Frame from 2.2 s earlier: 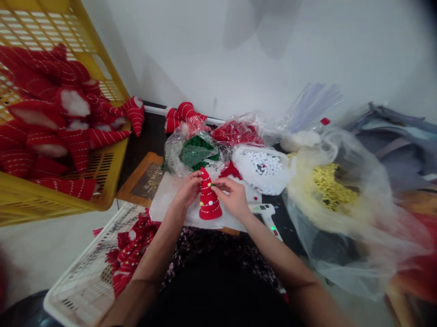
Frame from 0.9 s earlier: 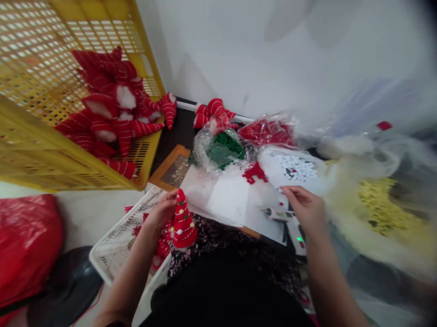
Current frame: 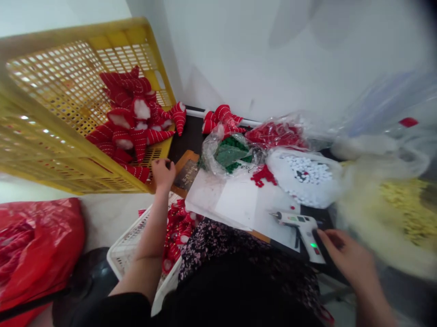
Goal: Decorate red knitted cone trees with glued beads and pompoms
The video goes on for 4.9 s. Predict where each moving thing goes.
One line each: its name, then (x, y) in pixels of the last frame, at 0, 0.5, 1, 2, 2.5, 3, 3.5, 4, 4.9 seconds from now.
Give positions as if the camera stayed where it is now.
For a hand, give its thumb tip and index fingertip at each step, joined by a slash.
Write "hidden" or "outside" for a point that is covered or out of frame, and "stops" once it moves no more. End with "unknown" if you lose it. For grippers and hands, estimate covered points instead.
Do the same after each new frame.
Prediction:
red knitted cone tree with white stitching: (139, 173) (139, 173) (132, 169) (217, 188) (243, 210) (263, 197) stops
white hot glue gun: (302, 225) (302, 225) (302, 225) (302, 225) (314, 225) (316, 225) (310, 230) (306, 230) (305, 230)
left hand: (172, 164)/(170, 162) (155, 168)/(156, 166) (150, 165)/(151, 164) (197, 176)/(194, 174) (224, 189)/(219, 181) (263, 179)/(256, 180) (265, 181)/(260, 179) (265, 181)/(261, 180) (262, 178)/(259, 179)
right hand: (318, 232)/(322, 239) (317, 235)/(318, 238) (318, 237)/(317, 239) (301, 234)/(308, 235) (306, 235)/(312, 238) (300, 230)/(293, 236) (297, 235)/(293, 232) (295, 237)/(291, 234) (294, 237)/(296, 249)

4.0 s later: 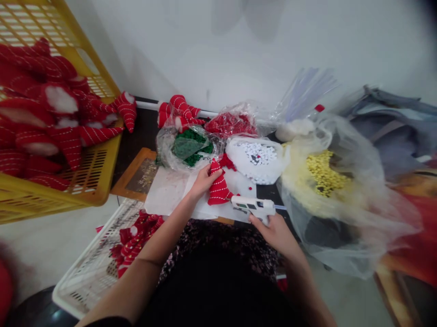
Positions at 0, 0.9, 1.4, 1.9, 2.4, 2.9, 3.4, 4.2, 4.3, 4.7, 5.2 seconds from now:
white hot glue gun: (258, 207) (257, 207) (259, 202) (252, 202) (261, 200) (259, 198) (262, 199) (248, 211) (248, 211) (257, 212) (250, 204)
right hand: (250, 215)/(248, 213) (249, 215)/(252, 225) (250, 210)/(249, 210) (244, 209)/(243, 209) (252, 207)/(250, 206) (249, 206)/(249, 218) (254, 206)/(253, 210) (242, 218)/(239, 214) (242, 218)/(240, 214) (249, 217)/(248, 211) (243, 212)/(240, 205)

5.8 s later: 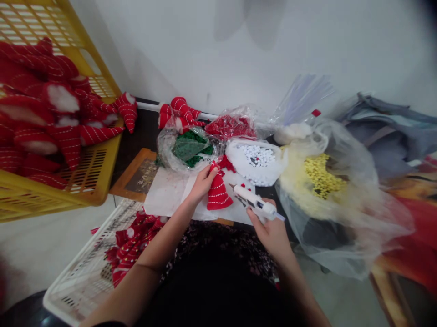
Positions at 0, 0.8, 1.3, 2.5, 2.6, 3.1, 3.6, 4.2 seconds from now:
white hot glue gun: (258, 203) (254, 202) (258, 199) (249, 196) (249, 196) (250, 193) (249, 194) (259, 204)
left hand: (219, 168)/(218, 172) (218, 170)/(222, 170) (219, 180)/(221, 169) (215, 185)/(223, 169) stops
right hand: (249, 211)/(247, 207) (246, 211)/(246, 220) (248, 207)/(247, 213) (240, 204)/(242, 215) (240, 205)/(241, 213) (240, 200)/(239, 202) (239, 200)/(237, 201) (255, 208)/(269, 222)

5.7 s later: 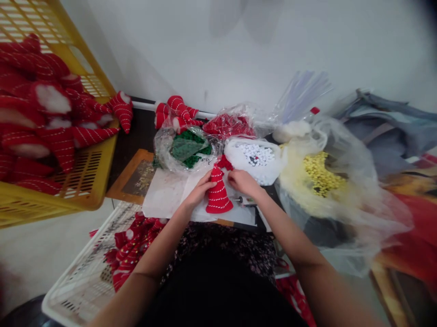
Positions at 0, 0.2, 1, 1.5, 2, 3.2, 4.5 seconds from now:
right hand: (231, 180)/(229, 183) (230, 181)/(226, 182) (224, 174)/(221, 176) (231, 186)/(227, 186) (237, 186)/(233, 187) (222, 190)/(220, 192) (224, 181)/(222, 180)

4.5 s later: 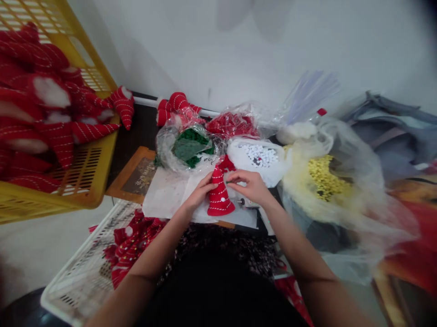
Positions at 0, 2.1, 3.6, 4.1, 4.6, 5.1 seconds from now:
right hand: (227, 183)/(224, 181) (322, 176)/(321, 180) (233, 190)/(233, 189) (231, 191)/(229, 190) (233, 190)/(232, 187) (239, 187)/(235, 189)

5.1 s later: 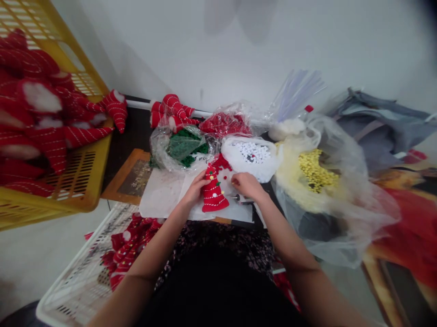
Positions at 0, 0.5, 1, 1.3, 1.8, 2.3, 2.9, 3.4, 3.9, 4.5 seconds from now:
red knitted cone tree with white stitching: (214, 193) (214, 191) (215, 191) (217, 193) (209, 194) (210, 196) (167, 212) hidden hidden hidden
white hot glue gun: (246, 199) (246, 199) (246, 199) (246, 199) (246, 199) (246, 199) (246, 199) (246, 199) (246, 199) (259, 203)
plain red knitted cone tree: (55, 148) (55, 148) (55, 148) (55, 148) (55, 148) (55, 148) (55, 148) (55, 148) (55, 148) (140, 165)
left hand: (210, 182)/(213, 169) (219, 180)/(219, 173) (220, 181)/(219, 173) (218, 180)/(218, 171) (205, 182)/(207, 167) (206, 184)/(208, 167) (156, 200)/(163, 180) (113, 231)/(107, 234) unknown
right hand: (235, 185)/(230, 186) (216, 198)/(213, 202) (218, 198)/(215, 201) (231, 187)/(224, 188) (220, 185)/(214, 181) (230, 174)/(229, 173) (207, 191)/(204, 192) (236, 184)/(235, 183) (262, 195)/(260, 194) (254, 208)/(258, 207)

